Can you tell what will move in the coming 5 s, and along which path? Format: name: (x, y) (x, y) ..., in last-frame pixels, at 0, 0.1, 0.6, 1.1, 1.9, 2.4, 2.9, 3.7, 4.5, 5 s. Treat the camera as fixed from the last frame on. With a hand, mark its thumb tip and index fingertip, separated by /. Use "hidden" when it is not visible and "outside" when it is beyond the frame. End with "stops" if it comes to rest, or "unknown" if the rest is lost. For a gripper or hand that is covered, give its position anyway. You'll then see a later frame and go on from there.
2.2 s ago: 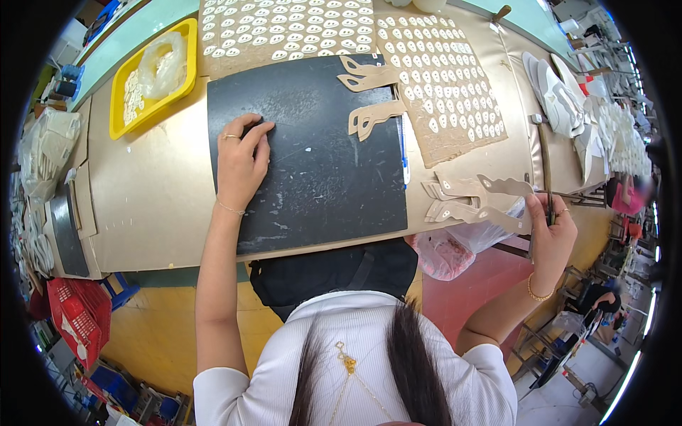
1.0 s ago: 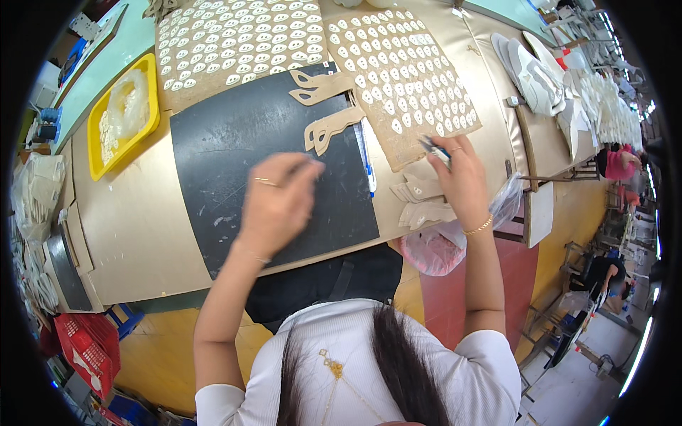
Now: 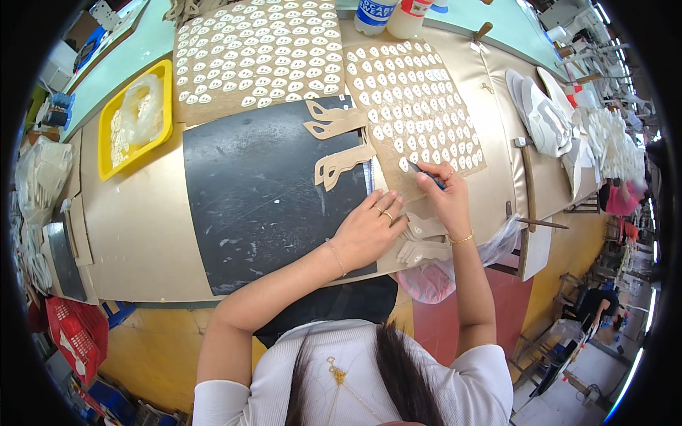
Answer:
thread snips with green and blue handles: (428, 176) (430, 171) (415, 164) (414, 165) (412, 188) (293, 202) (348, 183) (352, 168) (307, 191) (307, 191)
beige U-shaped shoe panel: (347, 159) (347, 159) (347, 159) (347, 159) (347, 159) (347, 159) (347, 159) (343, 162) (329, 168) (326, 171)
small white two-hole eyelet tab: (404, 164) (404, 164) (404, 164) (404, 164) (382, 182) (273, 199) stops
left hand: (391, 232)/(400, 217) (391, 233)/(401, 217) (390, 232)/(401, 216) (394, 231)/(401, 217) (396, 233)/(404, 217) (269, 228)/(259, 214) (273, 201)/(257, 173) (257, 214)/(246, 191) (260, 224)/(259, 210) (268, 230)/(268, 212)
right hand: (416, 177)/(417, 166) (419, 174)/(420, 161) (425, 168)/(418, 162) (420, 168)/(416, 162) (406, 194)/(402, 180) (289, 208)/(293, 199) (325, 188)/(327, 165) (338, 177)/(341, 170) (292, 198)/(303, 199) (295, 198)/(306, 199)

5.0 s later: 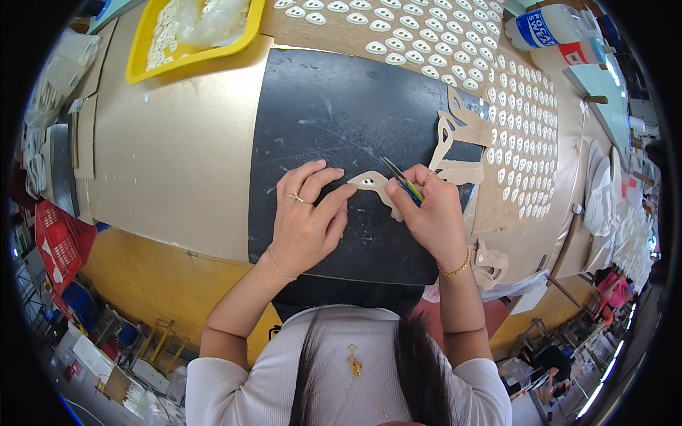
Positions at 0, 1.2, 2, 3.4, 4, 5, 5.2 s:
thread snips with green and blue handles: (404, 182) (401, 178) (396, 176) (397, 186) (459, 169) hidden hidden
beige U-shaped shoe panel: (432, 169) (432, 167) (432, 163) (442, 157) (434, 196) (433, 190) (433, 190)
left hand: (339, 206)/(350, 188) (350, 207)/(361, 191) (344, 212)/(370, 186) (347, 198)/(361, 177) (351, 203)/(373, 178) (374, 90)/(360, 59) (375, 90)/(361, 60)
right hand: (389, 185)/(397, 189) (382, 185)/(399, 188) (381, 183)/(396, 185) (383, 189)/(397, 180) (435, 156)/(455, 133) (399, 50)/(396, 49) (397, 46)/(397, 47)

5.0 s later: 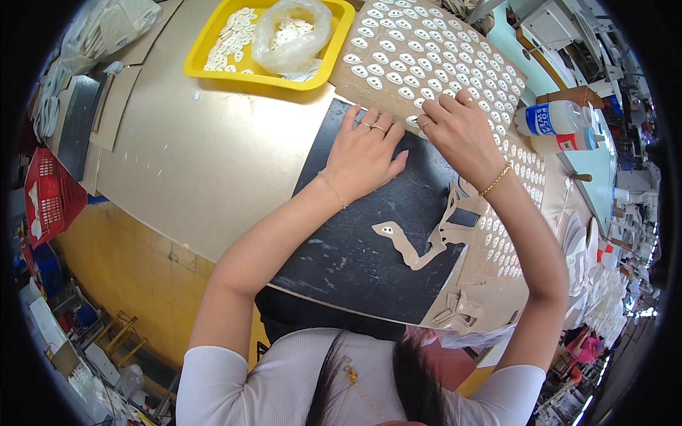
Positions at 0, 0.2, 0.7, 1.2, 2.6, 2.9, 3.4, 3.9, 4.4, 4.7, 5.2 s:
thread snips with green and blue handles: hidden hidden (444, 114) (409, 203) (450, 237) (448, 247) (444, 253) (447, 247) (443, 242) (425, 228) (394, 209)
beige U-shaped shoe panel: (436, 245) (436, 245) (436, 245) (436, 245) (432, 245) (433, 250) (430, 252) (430, 252) (425, 247) (412, 248) (391, 233)
small white two-hole eyelet tab: (413, 121) (414, 122) (421, 107) (397, 188) (396, 202) (394, 201) (386, 198) (378, 196) stops
left hand: (402, 154)/(398, 126) (402, 154)/(398, 126) (405, 153)/(401, 126) (384, 192)/(388, 177) (373, 206)/(391, 197) (370, 201)/(392, 200) (360, 196)/(382, 192) (352, 200)/(369, 187) (371, 203)/(371, 185) (354, 203)/(360, 188) (345, 201)/(355, 186)
right hand: (431, 127)/(429, 124) (430, 122)/(429, 123) (439, 123)/(444, 118) (401, 205)/(410, 204) (437, 233)/(438, 225) (436, 244)/(434, 237) (425, 245)/(429, 244) (429, 243)/(430, 238) (422, 238)/(424, 230) (404, 229)/(408, 223) (377, 214)/(382, 207)

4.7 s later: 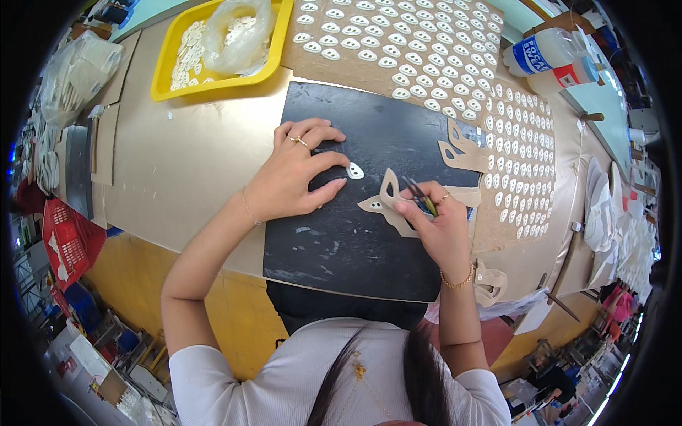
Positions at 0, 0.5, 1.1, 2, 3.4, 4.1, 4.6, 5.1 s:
thread snips with green and blue handles: (421, 197) (380, 183) (372, 166) (370, 158) (372, 156) (373, 190) (373, 216) (450, 178)
beige U-shaped shoe panel: (409, 222) (381, 208) (406, 203) (408, 205) (408, 206) (394, 176) (379, 170) (416, 180)
left hand: (338, 184)/(341, 166) (326, 183)/(333, 165) (324, 203)/(335, 186) (327, 207)/(344, 183) (335, 207)/(352, 184) (336, 206)/(351, 182) (333, 208)/(349, 181) (340, 192)/(349, 171)
right hand: (397, 202)/(403, 194) (362, 190)/(368, 182) (362, 178)/(369, 170) (359, 167)/(373, 166) (370, 169)/(379, 159) (384, 174)/(379, 164) (376, 201)/(372, 198) (427, 172)/(430, 159)

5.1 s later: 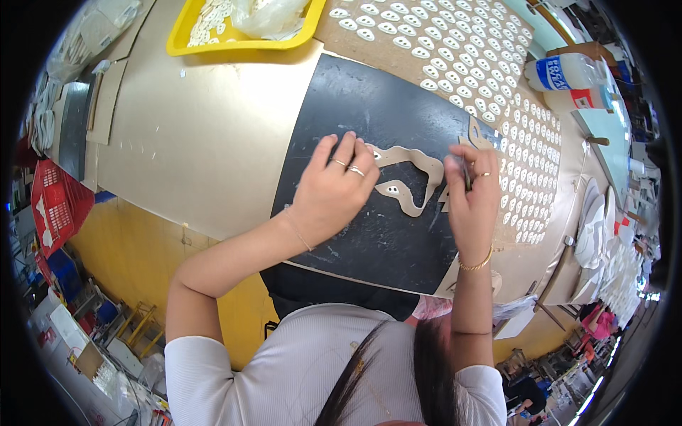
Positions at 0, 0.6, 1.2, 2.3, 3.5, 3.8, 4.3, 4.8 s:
thread snips with green and blue handles: (467, 174) (453, 245) (479, 264) (419, 193) (422, 200) (425, 201) (419, 202) (405, 223)
beige U-shaped shoe panel: (434, 170) (426, 240) (457, 264) (443, 174) (445, 179) (447, 181) (446, 180) (448, 190)
left hand: (354, 172)/(367, 152) (341, 150)/(355, 120) (344, 158)/(355, 138) (361, 197)/(365, 180) (359, 211)/(375, 193) (359, 217)/(377, 201) (361, 214)/(376, 197) (360, 218)/(384, 198)
right hand: (445, 164)/(450, 152) (423, 246)/(436, 236) (459, 259)/(461, 247) (401, 194)/(414, 189) (404, 196)/(412, 192) (406, 193)/(414, 190) (405, 198)/(411, 189) (412, 218)/(403, 198)

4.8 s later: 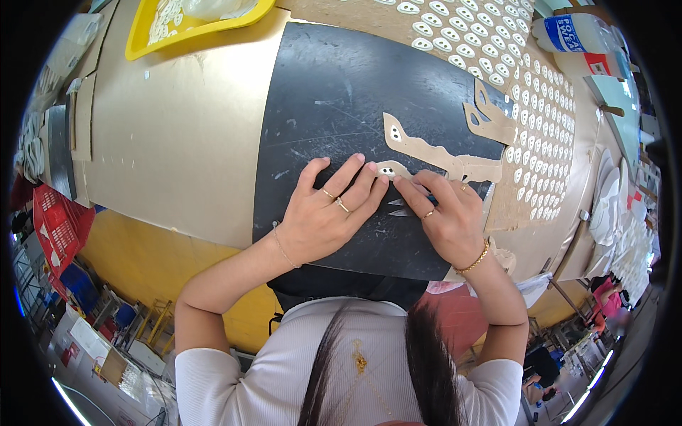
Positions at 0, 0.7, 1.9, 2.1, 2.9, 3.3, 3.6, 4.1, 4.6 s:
thread snips with green and blue handles: (406, 207) (418, 168) (420, 167) (416, 161) (417, 199) (408, 205) (412, 207) (411, 217) (409, 215)
beige U-shaped shoe panel: (454, 167) (410, 182) (413, 182) (411, 181) (437, 155) (456, 169) stops
left hand: (355, 202)/(380, 179) (364, 204)/(380, 181) (369, 204)/(389, 181) (374, 200)/(393, 175) (366, 200)/(385, 172) (361, 198)/(380, 170) stops
right hand: (414, 199)/(401, 178) (406, 175)/(411, 160) (407, 176)/(418, 160) (405, 170)/(416, 152) (415, 190)/(403, 167) (414, 197)/(395, 167) (419, 199)/(396, 167) (422, 206)/(402, 175) (423, 205)/(400, 173)

